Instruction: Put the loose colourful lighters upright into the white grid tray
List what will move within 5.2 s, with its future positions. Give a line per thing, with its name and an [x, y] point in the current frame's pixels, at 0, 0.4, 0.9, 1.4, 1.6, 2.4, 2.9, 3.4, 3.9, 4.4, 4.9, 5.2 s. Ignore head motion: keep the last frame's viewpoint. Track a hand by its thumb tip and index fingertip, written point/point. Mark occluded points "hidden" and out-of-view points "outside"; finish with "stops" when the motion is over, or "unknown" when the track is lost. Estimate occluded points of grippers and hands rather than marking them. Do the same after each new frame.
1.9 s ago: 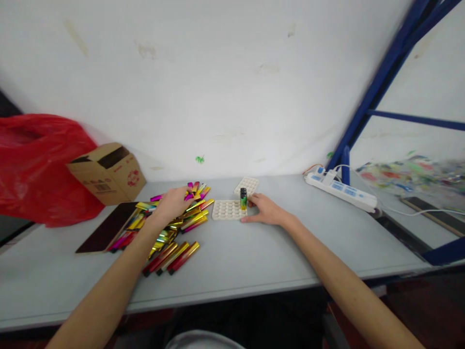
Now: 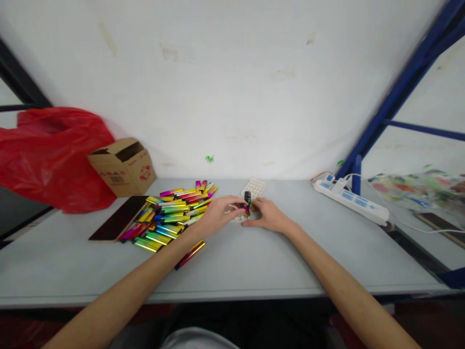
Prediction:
red and gold lighter: hidden hidden hidden [200, 197] [199, 192] [224, 196] [220, 198] [219, 197] [229, 204] [237, 207] [245, 208] [246, 210]
left hand: [245, 209]/[248, 205] [246, 209]/[249, 206] [222, 194]/[221, 192] [200, 201]/[198, 201] [201, 193]/[199, 195] [228, 196]/[231, 202] [229, 193]/[220, 207] [231, 197]/[222, 206] [241, 209]/[228, 206] [242, 208]/[244, 208] [249, 212]/[250, 210] [250, 215]/[250, 213]

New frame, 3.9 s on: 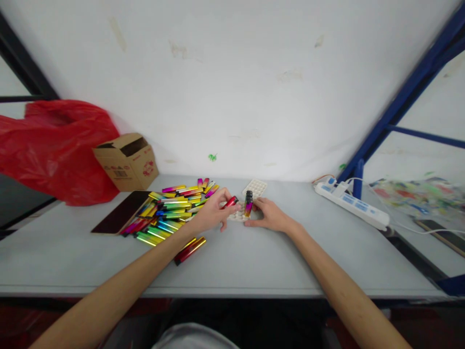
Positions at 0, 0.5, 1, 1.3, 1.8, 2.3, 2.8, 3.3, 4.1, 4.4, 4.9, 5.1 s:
red and gold lighter: [231, 203] [239, 206] [247, 207] [248, 209] stops
left hand: [242, 208]/[230, 205] [244, 207]/[245, 208] [250, 211]/[251, 210] [251, 215]/[251, 212] [248, 214]/[252, 203] [237, 201]/[237, 197] [210, 192]/[209, 191] [208, 190]/[210, 194] [210, 186]/[208, 187] [210, 188]/[206, 187] [213, 193]/[206, 193] [214, 194]/[207, 191]
right hand: [244, 225]/[249, 211] [247, 226]/[247, 208] [246, 225]/[250, 210] [246, 225]/[250, 211] [246, 224]/[248, 209] [244, 225]/[248, 208] [244, 225]/[249, 209] [277, 183]/[260, 193] [262, 193]/[261, 193] [260, 197]/[258, 193] stops

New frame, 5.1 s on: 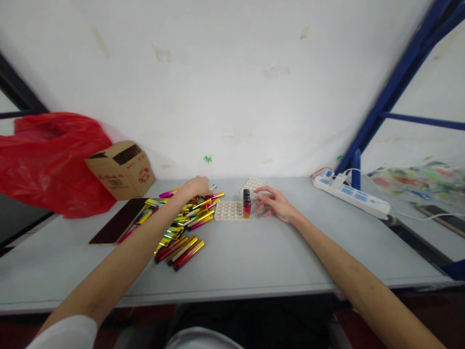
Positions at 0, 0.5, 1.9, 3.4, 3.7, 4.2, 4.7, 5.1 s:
silver and gold lighter: [212, 187] [214, 177] [220, 201] [236, 199] stops
left hand: [212, 196]/[205, 193] [219, 184]/[212, 187] [228, 196]/[225, 209] [237, 199]/[239, 198] [239, 202]/[240, 199] [209, 194]/[210, 190] [211, 189]/[209, 188] [213, 180]/[213, 184]
right hand: [257, 196]/[254, 192] [256, 198]/[257, 196] [244, 225]/[246, 205] [243, 230]/[243, 208] [243, 230]/[243, 208] [243, 230]/[246, 211] stops

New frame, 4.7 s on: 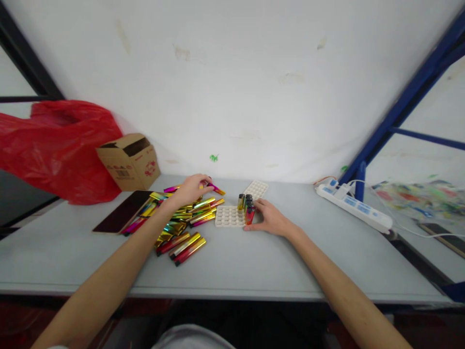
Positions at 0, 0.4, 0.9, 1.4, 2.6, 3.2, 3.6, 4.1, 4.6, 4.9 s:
magenta and gold lighter: [216, 189] [213, 190] [219, 198] [219, 198] [238, 201] stops
magenta and gold lighter: [201, 184] [201, 184] [201, 184] [201, 184] [201, 184] [201, 184] [201, 184] [206, 187] [210, 188] [213, 189]
left hand: [216, 188]/[213, 187] [219, 179]/[218, 183] [223, 191]/[218, 205] [223, 189]/[221, 204] [242, 205]/[243, 200] [242, 205]/[246, 201] [243, 208]/[248, 191] [207, 187]/[206, 181] [208, 188]/[209, 188] [206, 186]/[212, 181]

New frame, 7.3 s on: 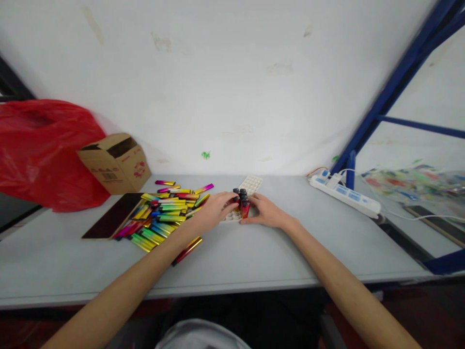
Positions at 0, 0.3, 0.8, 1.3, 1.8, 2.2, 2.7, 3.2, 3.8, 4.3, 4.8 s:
green and gold lighter: hidden hidden hidden [174, 203] [177, 201] [177, 200] [176, 192] [217, 182] [213, 189] [222, 198] [225, 190]
left hand: [238, 204]/[241, 200] [238, 206]/[243, 193] [183, 184]/[187, 176] [169, 207]/[170, 200] [174, 208]/[174, 208] [174, 206]/[176, 208] [169, 189]/[172, 190] [215, 177]/[213, 182] [212, 184]/[212, 181] [223, 192]/[220, 195] [219, 186]/[219, 190]

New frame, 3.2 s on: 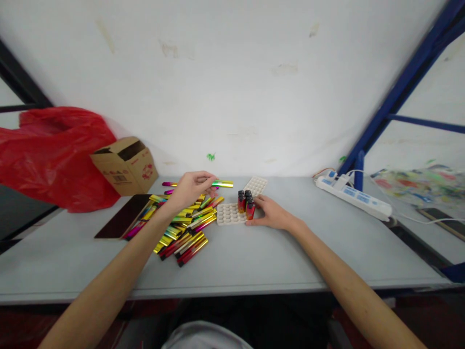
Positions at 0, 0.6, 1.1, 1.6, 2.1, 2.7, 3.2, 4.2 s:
green and gold lighter: [222, 184] [217, 191] [227, 200] [230, 192] [216, 202] [217, 197] [219, 196] [240, 206]
left hand: [220, 179]/[217, 184] [217, 186]/[217, 183] [228, 194]/[225, 197] [224, 188]/[224, 192] [225, 187]/[224, 194] [229, 197]/[228, 203] [234, 197]/[223, 202] [241, 210]/[245, 203]

